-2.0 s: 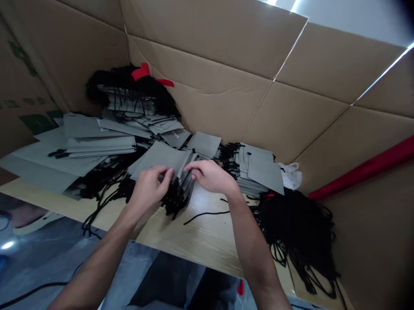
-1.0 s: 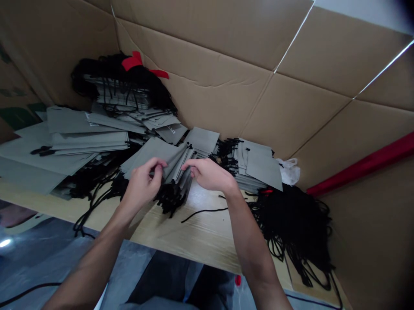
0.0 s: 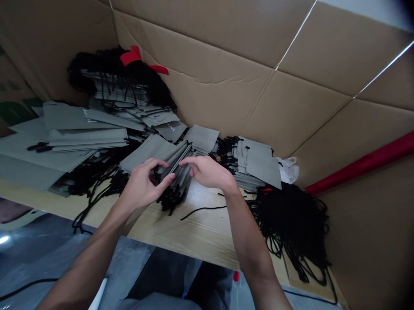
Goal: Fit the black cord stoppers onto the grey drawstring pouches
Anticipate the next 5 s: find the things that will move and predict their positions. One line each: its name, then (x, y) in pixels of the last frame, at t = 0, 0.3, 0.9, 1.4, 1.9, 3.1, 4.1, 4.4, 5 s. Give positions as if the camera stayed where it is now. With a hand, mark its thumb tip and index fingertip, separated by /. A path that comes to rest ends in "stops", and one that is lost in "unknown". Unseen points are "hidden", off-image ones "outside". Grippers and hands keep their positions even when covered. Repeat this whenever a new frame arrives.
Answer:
left hand: (173, 174)/(169, 168) (165, 169)/(165, 165) (168, 171)/(167, 165) (169, 170)/(168, 167) (165, 170)/(169, 166) (171, 177)/(170, 169) (175, 178)/(169, 170) (168, 172)/(168, 167) (168, 173)/(168, 167)
right hand: (194, 166)/(178, 166) (194, 167)/(178, 166) (195, 173)/(174, 166) (195, 175)/(175, 172) (199, 173)/(180, 171) (192, 178)/(172, 173) (203, 173)/(180, 165) (203, 176)/(185, 177) (204, 173)/(186, 177)

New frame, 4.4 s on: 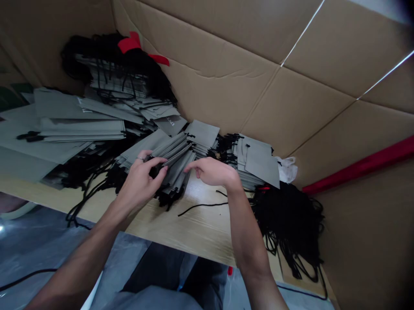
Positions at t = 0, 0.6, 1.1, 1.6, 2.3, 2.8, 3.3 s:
left hand: (166, 167)/(166, 162) (166, 168)/(166, 162) (168, 169)/(167, 162) (165, 169)/(167, 156) (154, 155)/(149, 148) (147, 153)/(140, 141) (140, 154)/(143, 148)
right hand: (202, 173)/(183, 173) (203, 170)/(185, 173) (202, 171)/(181, 169) (193, 168)/(175, 157) (180, 150)/(188, 158) (178, 159)/(187, 161) (196, 215)/(197, 208)

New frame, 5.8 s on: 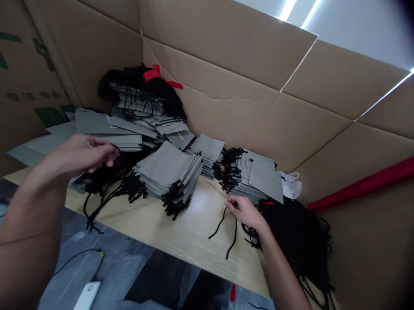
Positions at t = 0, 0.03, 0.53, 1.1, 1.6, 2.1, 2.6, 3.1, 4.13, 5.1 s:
stack of grey drawstring pouches: (167, 174) (167, 174) (167, 174) (167, 174) (164, 174) (163, 175) (163, 177) (165, 178) (166, 179) (182, 147)
loose black cord: (228, 208) (228, 207) (227, 211) (231, 222) stops
right hand: (221, 204)/(226, 206) (221, 205)/(226, 206) (221, 207)/(225, 209) (214, 191)/(216, 189) (187, 152)/(197, 148) (186, 155)/(190, 152) (185, 161)/(186, 156) (184, 166)/(187, 161) (184, 170)/(188, 162) (202, 156)/(205, 151)

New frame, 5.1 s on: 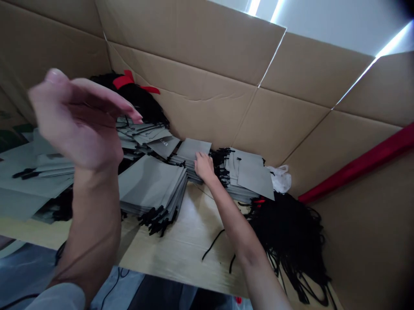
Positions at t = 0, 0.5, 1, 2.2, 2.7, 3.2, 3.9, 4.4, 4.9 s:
single grey drawstring pouch: (195, 150) (197, 152) (212, 137) (211, 176) (209, 159) (209, 164) (207, 167) (198, 178) (203, 174)
right hand: (190, 160)/(193, 154) (195, 169)/(198, 163) (217, 146)/(218, 144) (224, 158)/(218, 157) (222, 159)/(221, 154) (221, 163)/(218, 158) (220, 167)/(216, 167) (213, 175)/(211, 167) (215, 173)/(210, 170)

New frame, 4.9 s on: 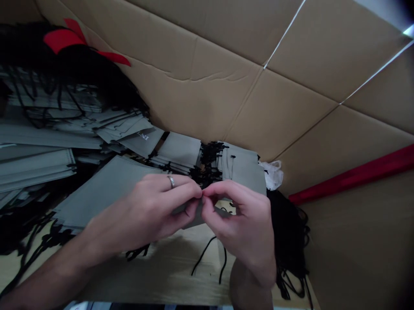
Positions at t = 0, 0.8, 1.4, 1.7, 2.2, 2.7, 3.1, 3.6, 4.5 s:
single grey drawstring pouch: (192, 215) (187, 233) (189, 221) (196, 220) (198, 215) (199, 215) (197, 220) (199, 217) (187, 238)
left hand: (195, 197)/(198, 203) (196, 200)/(201, 201) (199, 204)/(196, 209) (199, 201)/(204, 203) (203, 208)/(203, 211) (200, 205)/(205, 206) (198, 208)/(196, 214) (200, 223)/(207, 214) (201, 207)/(204, 200)
right hand: (208, 199)/(201, 199) (211, 199)/(208, 201) (211, 200)/(205, 210) (214, 196)/(208, 202) (213, 199)/(207, 207) (215, 195)/(209, 203) (209, 202)/(205, 212) (214, 199)/(208, 205) (217, 197)/(211, 205)

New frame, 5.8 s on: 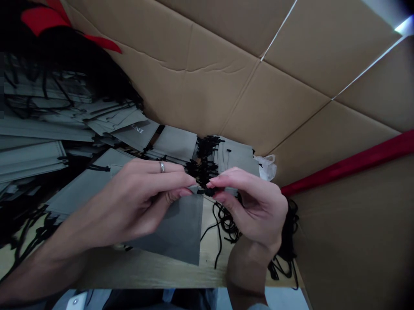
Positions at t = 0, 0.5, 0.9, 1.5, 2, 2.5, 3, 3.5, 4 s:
single grey drawstring pouch: (165, 220) (164, 226) (163, 240) (158, 243) (163, 232) (156, 232) (165, 260) (162, 241) (163, 247)
left hand: (182, 188)/(195, 199) (180, 190)/(191, 207) (180, 198)/(190, 217) (186, 196)/(180, 214) (186, 191)/(186, 208) (177, 193)/(180, 210) (182, 216)/(179, 249) (194, 188)/(189, 205) (196, 189)/(202, 202)
right hand: (214, 195)/(210, 187) (222, 186)/(211, 188) (207, 207)/(207, 208) (214, 199)/(208, 181) (216, 185)/(205, 186) (210, 201)/(211, 173) (210, 229)/(209, 229) (224, 184)/(218, 170) (178, 203)/(170, 175)

